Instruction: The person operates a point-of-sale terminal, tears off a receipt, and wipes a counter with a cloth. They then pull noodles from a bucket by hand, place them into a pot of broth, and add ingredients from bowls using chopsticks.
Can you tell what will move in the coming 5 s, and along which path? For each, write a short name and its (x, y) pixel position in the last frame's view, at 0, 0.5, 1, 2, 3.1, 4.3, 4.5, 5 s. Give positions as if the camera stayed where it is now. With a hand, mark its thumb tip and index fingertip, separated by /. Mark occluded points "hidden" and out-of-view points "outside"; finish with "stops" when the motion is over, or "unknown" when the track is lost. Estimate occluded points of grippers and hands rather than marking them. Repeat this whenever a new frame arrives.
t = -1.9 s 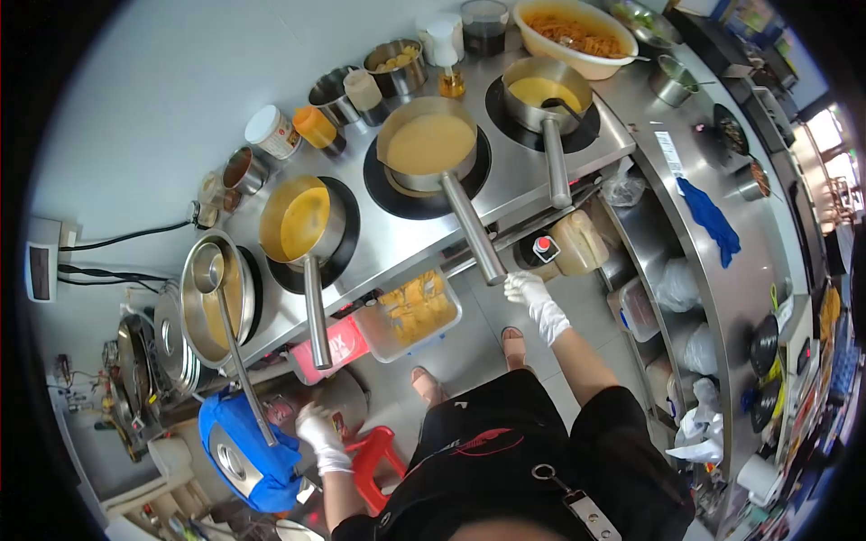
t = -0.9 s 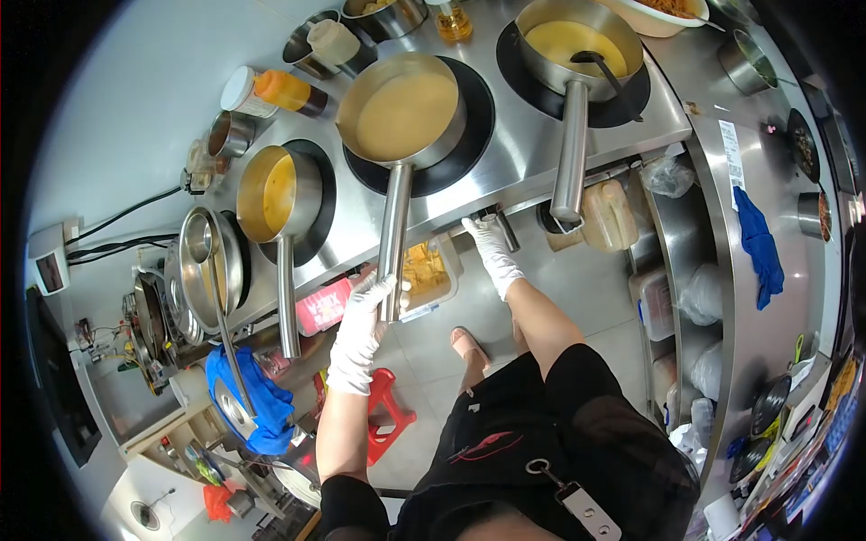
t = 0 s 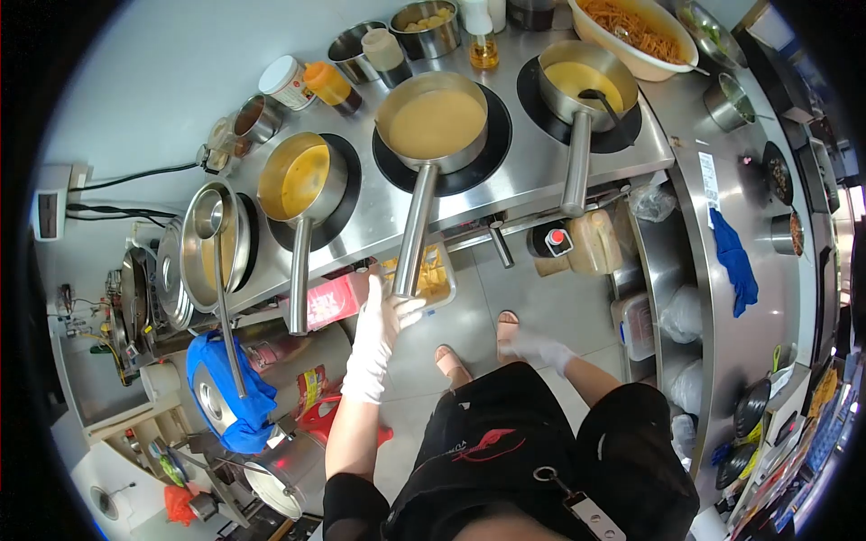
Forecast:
metal tongs: hidden hidden hidden (782, 490) (781, 503) (810, 457) (814, 419) (586, 174)
red sausage: hidden hidden hidden hidden (786, 489) (825, 420) (818, 359) (490, 119)
left hand: (377, 278)/(401, 280) (375, 262)/(384, 265) (420, 327)/(414, 324) (715, 413)/(716, 409) (772, 408)/(771, 404) (735, 430)/(736, 424) (695, 421)/(697, 414) (471, 392)/(471, 381)
right hand: (501, 347)/(508, 343) (537, 395)/(554, 394) (557, 431)/(557, 432) (755, 498)/(755, 499) (762, 508)/(761, 511) (794, 470)/(793, 465) (799, 435)/(794, 435) (623, 220)/(620, 211)

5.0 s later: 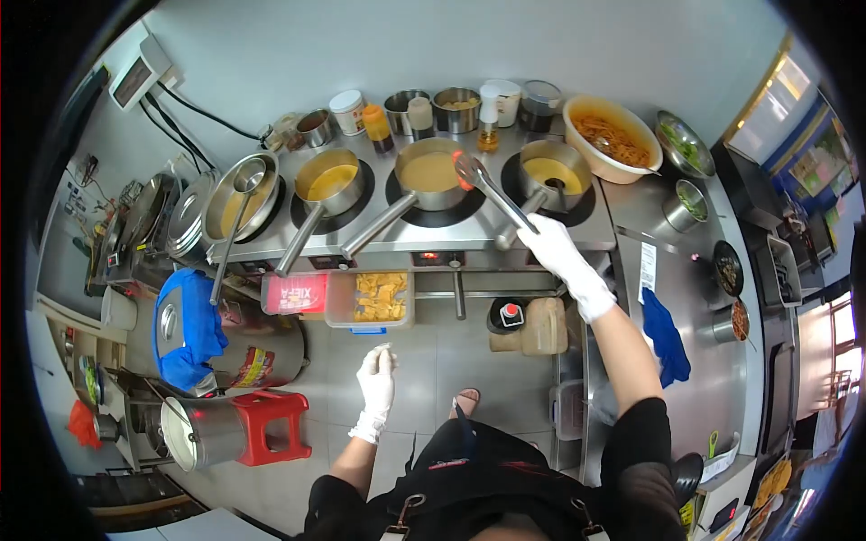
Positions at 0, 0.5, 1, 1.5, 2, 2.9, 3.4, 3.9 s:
metal tongs: (495, 193) (454, 175) (663, 310) outside hidden hidden hidden hidden
red sausage: (463, 170) (443, 170) stops
left hand: (389, 355)/(392, 348) (359, 370)/(365, 368) (464, 339)/(467, 340) (616, 404)/(616, 401) (622, 422)/(623, 418) (650, 318)/(658, 307) (649, 315)/(651, 311) (654, 317)/(652, 313)
right hand: (523, 235)/(526, 234) (474, 193)/(479, 194) (640, 360)/(637, 348) outside outside (665, 315)/(668, 307) stops

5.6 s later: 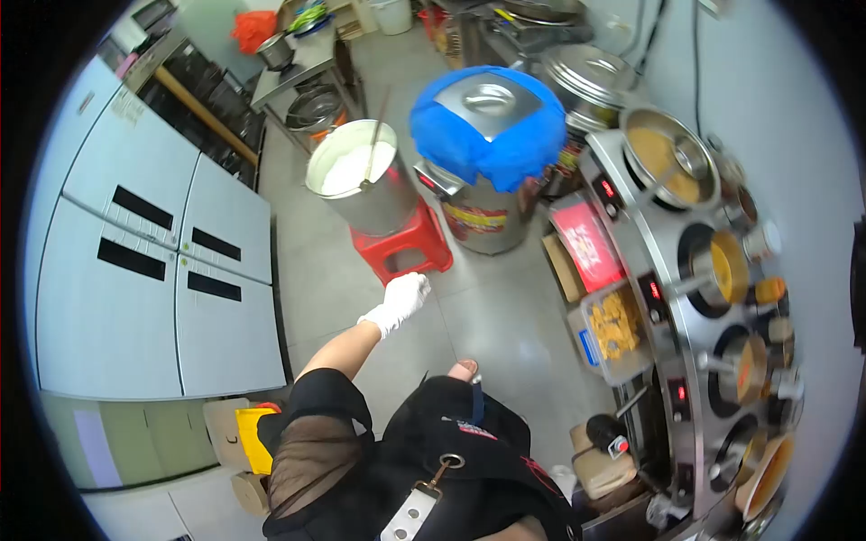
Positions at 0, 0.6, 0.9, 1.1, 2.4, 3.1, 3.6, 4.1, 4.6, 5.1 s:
pair of long brown chopsticks: (376, 135) (376, 135) (376, 135) (377, 134) (371, 160) (372, 176) stops
bunch of white rice noodles: hidden hidden (332, 167) (333, 169) (301, 91) (294, 72) (290, 77) (287, 54) (318, 109) (289, 73)
left hand: (427, 289)/(422, 288) (338, 180)/(334, 175) (337, 170)/(336, 165) (336, 169)/(335, 166) (299, 75)/(303, 74) (293, 59)/(293, 61) (287, 55)/(291, 54) (259, 16)/(264, 11) (317, 97)/(326, 98) (292, 65)/(299, 61)
right hand: (553, 470)/(551, 470) (402, 162)/(403, 160) (368, 111)/(397, 105) (374, 106)/(389, 113) (366, 172)/(358, 162) (378, 178)/(361, 166) (361, 132)/(360, 111) (298, 116)/(305, 110) (313, 97)/(324, 100) (323, 105)/(346, 84)

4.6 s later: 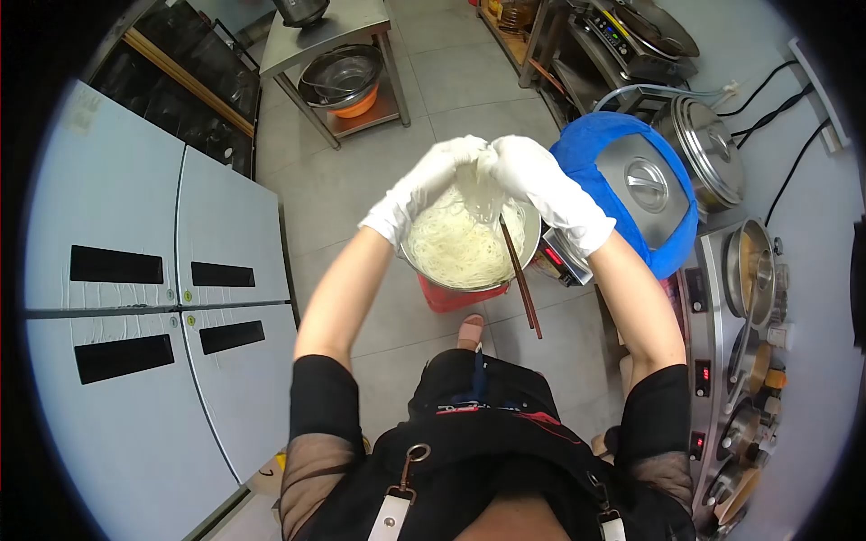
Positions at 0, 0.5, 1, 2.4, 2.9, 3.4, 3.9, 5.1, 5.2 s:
bunch of white rice noodles: (482, 179) (472, 109) (416, 79) (436, 164) (412, 63) outside hidden (806, 466) (803, 459)
left hand: (477, 148)/(487, 150) (490, 97)/(500, 88) (431, 62)/(439, 52) (458, 177)/(458, 158) (434, 51)/(434, 16) unknown
right hand: (484, 159)/(495, 164) (506, 185)/(522, 133) (479, 180)/(481, 178) (441, 146)/(446, 151) (485, 206)/(492, 174) (414, 160)/(415, 113) (844, 349)/(816, 356) unknown

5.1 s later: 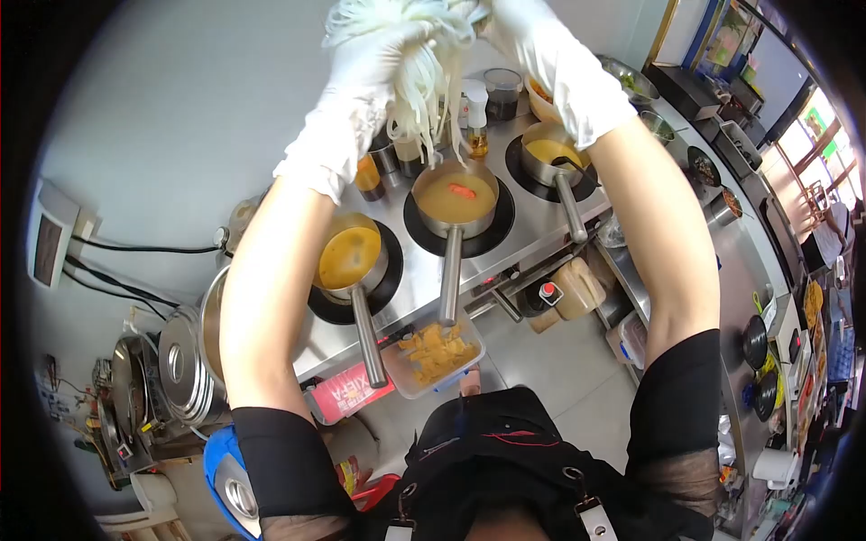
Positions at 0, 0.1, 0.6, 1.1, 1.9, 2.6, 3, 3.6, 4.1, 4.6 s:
pair of long brown chopsticks: hidden hidden hidden hidden hidden hidden hidden hidden (574, 178) (490, 99)
bunch of white rice noodles: (422, 57) (424, 66) (459, 163) (461, 204) hidden (455, 205) stops
left hand: (436, 20)/(438, 16) (438, 40)/(437, 31) (470, 160)/(465, 150) (459, 199)/(446, 194) (407, 451)/(405, 449) (310, 507)/(307, 507) (371, 451)/(352, 445) (588, 390)/(583, 409) (469, 280)/(439, 259) (453, 299)/(425, 287)
right hand: outside (470, 3)/(452, 18) (477, 135)/(470, 138) (495, 171)/(492, 174) (386, 255)/(380, 263) (399, 439)/(401, 432) (447, 424)/(451, 422) (599, 338)/(615, 294) (579, 168)/(576, 150) (469, 88)/(469, 86)

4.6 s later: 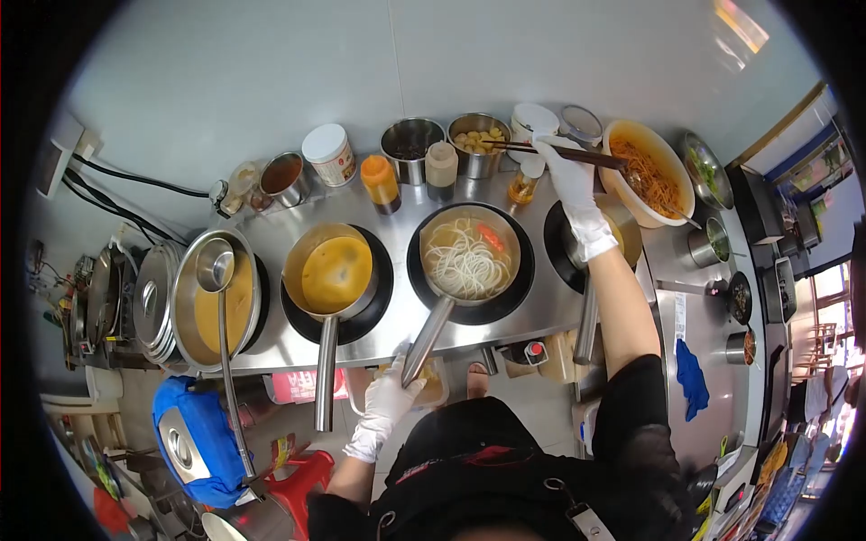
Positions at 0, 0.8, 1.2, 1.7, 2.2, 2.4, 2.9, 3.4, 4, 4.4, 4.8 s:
steel saucepan of pale broth: (470, 254) (470, 254) (470, 254) (470, 254) (470, 254) (470, 254) (470, 254) (468, 256) (482, 253) (507, 245) (506, 245)
pair of long brown chopsticks: (558, 151) (602, 192) (586, 199) (445, 114) (479, 105) (493, 102) (585, 189) (595, 278) (520, 308) (558, 292) (560, 295)
yellow fried tofu puff: hidden (479, 166) (440, 240) stops
clump of dark wood ear mushroom strips: hidden hidden hidden hidden (418, 137) (408, 132) (459, 165) (471, 230) (477, 227) stops
metal serving spoon: (652, 196) (652, 196) (652, 196) (652, 196) (652, 196) (652, 196) (652, 196) (652, 196) (652, 196) (643, 160) (650, 178)
left hand: (421, 383)/(398, 355) (392, 344)/(377, 330) (389, 345)/(374, 331) (381, 348)/(372, 337) (387, 337)/(376, 324) (388, 336)/(377, 322) (380, 343)/(372, 329) (418, 337)/(421, 329) (492, 268)/(498, 271) (534, 254)/(539, 257) (535, 258)/(541, 264)
right hand: (538, 146)/(539, 142) (599, 186)/(596, 179) (594, 192)/(585, 187) (428, 119)/(430, 124) (459, 103)/(461, 103) (479, 94)/(476, 94) (610, 184)/(600, 183) (588, 278)/(585, 267) (703, 232)/(698, 233) (669, 179)/(668, 174) (672, 195)/(670, 193)

